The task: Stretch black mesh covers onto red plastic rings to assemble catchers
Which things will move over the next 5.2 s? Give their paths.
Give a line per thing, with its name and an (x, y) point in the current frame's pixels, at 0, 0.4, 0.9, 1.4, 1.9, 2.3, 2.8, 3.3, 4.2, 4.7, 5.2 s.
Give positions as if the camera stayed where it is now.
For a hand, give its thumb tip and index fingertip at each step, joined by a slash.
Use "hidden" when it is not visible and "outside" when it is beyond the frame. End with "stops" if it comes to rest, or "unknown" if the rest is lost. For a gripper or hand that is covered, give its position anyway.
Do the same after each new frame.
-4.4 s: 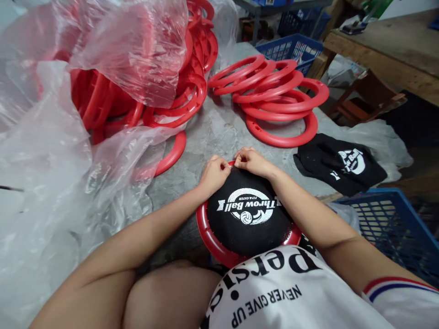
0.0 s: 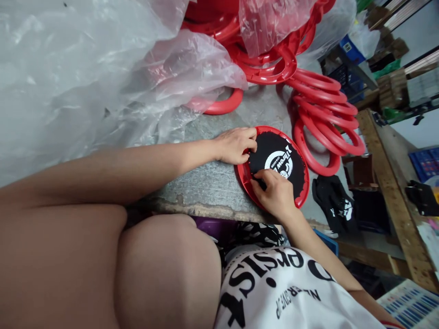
red ring with black mesh cover: (273, 170) (273, 170) (272, 176) (272, 174) (273, 175) (274, 176) (272, 174) (274, 173) (378, 291) (304, 234) (349, 241)
red plastic ring: (266, 63) (266, 63) (266, 63) (264, 58) (274, 61) (392, 98) (290, 173) (280, 172) outside (316, 242) (357, 245)
left hand: (247, 154)/(253, 153) (247, 153)/(253, 153) (244, 151)/(252, 151) (243, 139)/(249, 139) (243, 136)/(246, 137) (241, 137)/(244, 139) (235, 122)/(240, 122) (243, 134)/(245, 134) (387, 318)/(376, 231) (343, 204)/(307, 184) (392, 166)/(346, 184)
right hand: (253, 179)/(254, 179) (257, 178)/(256, 180) (256, 129)/(256, 129) (278, 66)/(281, 73) (301, 74)/(307, 73) (404, 132)/(397, 132) (278, 206)/(274, 188) (261, 205)/(262, 186) outside/(429, 231) (319, 194)/(334, 170) (358, 180)/(370, 158)

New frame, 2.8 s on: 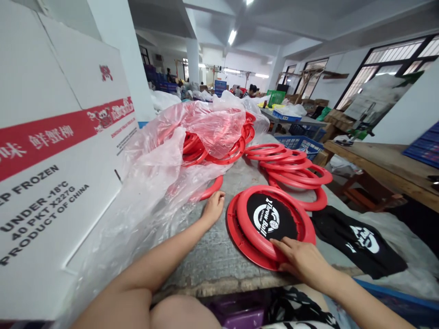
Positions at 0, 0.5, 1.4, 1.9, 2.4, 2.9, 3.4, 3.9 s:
red ring with black mesh cover: (264, 228) (265, 227) (348, 307) (294, 278) (309, 265) (315, 271) (326, 276) (368, 295)
red plastic ring: (274, 222) (267, 224) (358, 309) (298, 279) (311, 266) (318, 271) (336, 280) (401, 301)
left hand: (222, 199)/(226, 197) (230, 205)/(232, 203) (316, 311)/(311, 247) (288, 235)/(275, 228) (283, 204)/(285, 220) (296, 218)/(287, 222) (321, 240)/(317, 245) (410, 322)/(393, 280)
right hand: (284, 260)/(271, 241) (268, 266)/(259, 244) (382, 265)/(346, 234) (293, 233)/(290, 210) (301, 212)/(293, 197) (306, 222)/(300, 204) (337, 254)/(341, 231) (389, 296)/(407, 271)

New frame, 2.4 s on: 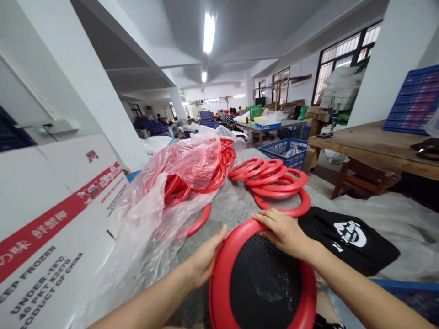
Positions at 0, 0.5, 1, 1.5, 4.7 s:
red ring with black mesh cover: (263, 281) (270, 286) (272, 289) (301, 299) (283, 247)
red plastic ring: (265, 281) (271, 286) (273, 293) (306, 304) (291, 254)
left hand: (234, 229)/(244, 241) (247, 238)/(247, 243) (264, 256)/(270, 259) (302, 315)/(305, 280) (270, 286)/(270, 237)
right hand: (261, 229)/(252, 217) (269, 237)/(261, 221) (290, 263)/(282, 242) (326, 294)/(330, 266) (302, 214)/(303, 199)

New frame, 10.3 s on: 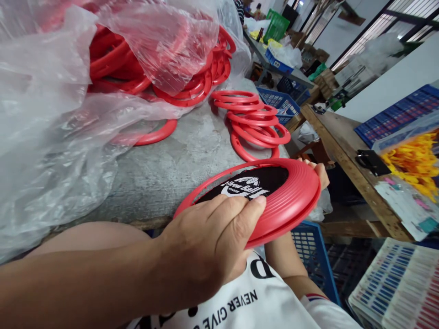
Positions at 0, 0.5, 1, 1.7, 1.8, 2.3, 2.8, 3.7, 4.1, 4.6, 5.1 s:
red ring with black mesh cover: (248, 196) (255, 187) (250, 208) (228, 221) (230, 220) (239, 226) (233, 228) (247, 214) (231, 223) (224, 235) (235, 226)
red plastic ring: (252, 207) (258, 194) (252, 216) (229, 224) (231, 223) (240, 230) (233, 232) (248, 218) (232, 227) (225, 238) (236, 228)
left hand: (246, 234)/(266, 203) (230, 213)/(255, 176) (230, 224)/(247, 182) (230, 203)/(239, 178) (232, 200)/(237, 177) (238, 209)/(241, 197) (244, 215)/(247, 202) (242, 217)/(245, 208) (239, 214)/(238, 213) (240, 226)/(235, 212) (243, 215)/(237, 204)

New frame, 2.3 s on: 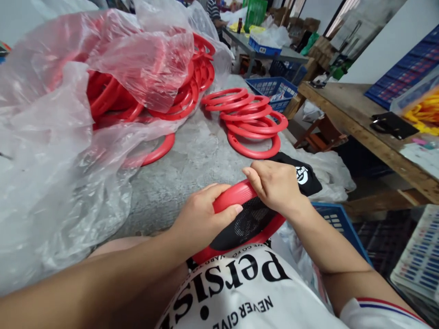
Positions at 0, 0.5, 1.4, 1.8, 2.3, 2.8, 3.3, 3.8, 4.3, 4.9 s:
red ring with black mesh cover: (240, 219) (234, 223) (248, 207) (234, 219) (229, 230) (240, 221) (234, 220) (247, 211) (250, 208) (245, 210)
red plastic ring: (241, 223) (235, 226) (249, 211) (235, 222) (230, 233) (240, 222) (235, 223) (248, 216) (251, 212) (246, 214)
left hand: (236, 204)/(238, 193) (243, 209)/(246, 196) (239, 211)/(242, 202) (236, 209)/(238, 208) (242, 220)/(237, 208) (240, 209)/(236, 200) (237, 210)/(233, 197) (237, 218)/(225, 217) (242, 224)/(225, 206) (239, 214)/(223, 201)
right hand: (242, 168)/(252, 180) (233, 191)/(247, 193) (305, 164)/(290, 182) (289, 169)/(274, 178) (248, 187)/(254, 198) (285, 172)/(276, 188) (281, 174)/(271, 189) (294, 177)/(272, 188) (301, 180)/(278, 190) (300, 172)/(282, 187)

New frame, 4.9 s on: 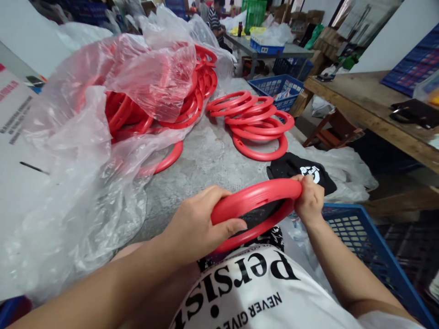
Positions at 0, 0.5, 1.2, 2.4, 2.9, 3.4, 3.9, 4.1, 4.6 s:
red ring with black mesh cover: (252, 216) (244, 214) (231, 233) (246, 213) (244, 219) (246, 204) (240, 219) (240, 223) (252, 201)
red plastic ring: (254, 219) (245, 218) (232, 237) (248, 218) (247, 223) (248, 207) (243, 222) (242, 227) (254, 204)
left hand: (245, 220)/(230, 207) (234, 211)/(229, 204) (239, 220)/(236, 220) (240, 219)/(239, 204) (242, 220)/(241, 211) (234, 204)/(230, 191) (240, 221)/(239, 210) (240, 220)/(239, 211) (237, 215)/(236, 200)
right hand: (308, 175)/(290, 190) (298, 174)/(289, 192) (224, 195)/(241, 198) (268, 164)/(263, 173) (259, 172)/(267, 188) (299, 147)/(285, 164) (255, 181)/(258, 188) (251, 178)/(262, 191) (303, 140)/(292, 162)

